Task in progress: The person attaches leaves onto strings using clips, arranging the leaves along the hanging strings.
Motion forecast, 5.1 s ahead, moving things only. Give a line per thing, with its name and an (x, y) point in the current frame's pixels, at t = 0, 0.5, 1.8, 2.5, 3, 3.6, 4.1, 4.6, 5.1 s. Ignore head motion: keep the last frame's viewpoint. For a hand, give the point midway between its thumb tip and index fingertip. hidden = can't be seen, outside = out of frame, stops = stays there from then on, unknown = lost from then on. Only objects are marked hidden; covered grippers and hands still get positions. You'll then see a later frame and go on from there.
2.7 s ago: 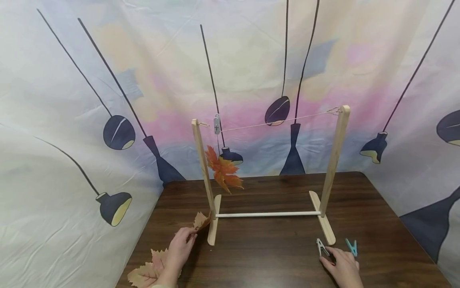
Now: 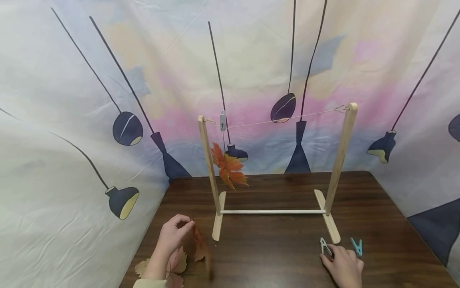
orange maple leaf: (200, 245) (195, 248) (187, 244) (217, 249) (232, 242) (241, 233) (252, 219) (249, 214) (250, 203)
white clothespin: (325, 246) (325, 247) (326, 236) (322, 214) (323, 195) (321, 179) (325, 159) (326, 147) (324, 135)
left hand: (186, 223) (184, 218) (192, 214) (211, 218) (221, 213) (238, 217) (241, 207) (241, 193) (240, 182)
right hand: (320, 254) (321, 253) (323, 240) (321, 215) (322, 194) (320, 177) (326, 155) (327, 140) (326, 130)

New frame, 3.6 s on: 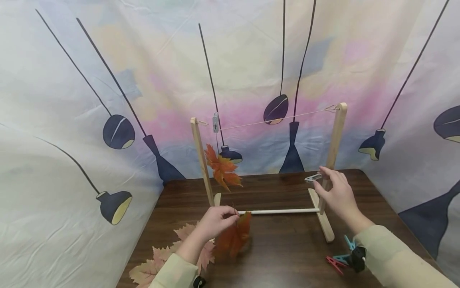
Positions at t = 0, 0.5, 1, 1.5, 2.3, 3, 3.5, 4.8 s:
orange maple leaf: (236, 234) (246, 220) (243, 215) (244, 204) (250, 201) (248, 190) (252, 185) (250, 174)
white clothespin: (313, 178) (317, 158) (318, 146) (316, 134) (307, 130) (295, 126) (279, 123) (258, 115)
left hand: (233, 218) (236, 209) (235, 194) (234, 183) (235, 174) (237, 161) (238, 154) (241, 141)
right hand: (313, 176) (318, 154) (319, 140) (317, 130) (307, 123) (296, 119) (280, 115) (255, 106)

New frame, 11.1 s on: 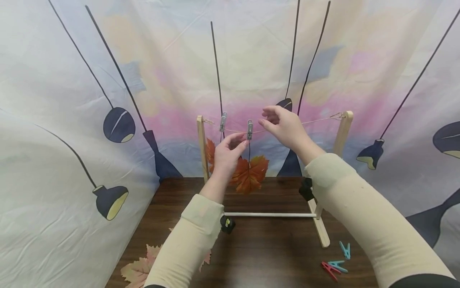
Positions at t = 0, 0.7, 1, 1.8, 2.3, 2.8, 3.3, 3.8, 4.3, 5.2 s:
left hand: (241, 137) (239, 144) (240, 150) (244, 162) (243, 170) (246, 181) (241, 193) (236, 202) (234, 209) (223, 215)
right hand: (255, 116) (261, 125) (265, 132) (271, 148) (272, 158) (279, 169) (285, 182) (288, 193) (293, 202) (299, 211)

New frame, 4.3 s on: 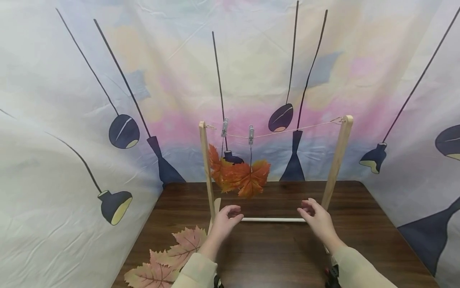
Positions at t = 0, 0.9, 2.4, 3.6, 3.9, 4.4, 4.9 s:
orange maple leaf with pale back: (188, 247) (188, 247) (188, 247) (188, 247) (188, 247) (195, 240) (197, 243)
left hand: (236, 213) (226, 219) (214, 237) (211, 242) (212, 245) (214, 248) (215, 244)
right hand: (295, 206) (302, 215) (311, 231) (321, 251) (326, 256) (332, 261) (336, 266)

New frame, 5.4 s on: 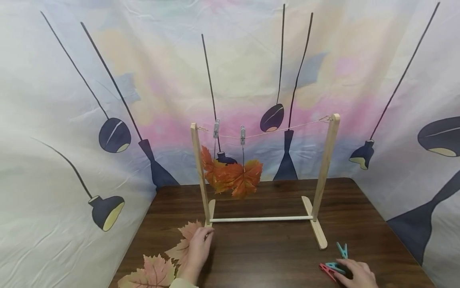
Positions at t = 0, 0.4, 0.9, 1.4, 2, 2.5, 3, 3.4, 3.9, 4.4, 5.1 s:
orange maple leaf with pale back: (188, 244) (188, 241) (189, 241) (192, 246) (200, 246) (204, 242) (213, 233) (222, 244) (234, 244) (240, 244) (241, 238)
red clothespin: (328, 271) (328, 271) (328, 271) (328, 271) (327, 267) (329, 264) (328, 258) (327, 250) (326, 246) (323, 243) (323, 230)
left hand: (208, 232) (209, 230) (208, 228) (207, 228) (206, 223) (203, 218) (209, 217) (218, 219) (224, 220) (229, 219) (233, 214)
right hand: (329, 268) (328, 272) (328, 279) (327, 278) (329, 274) (328, 265) (326, 258) (322, 249) (321, 246) (319, 242) (319, 228)

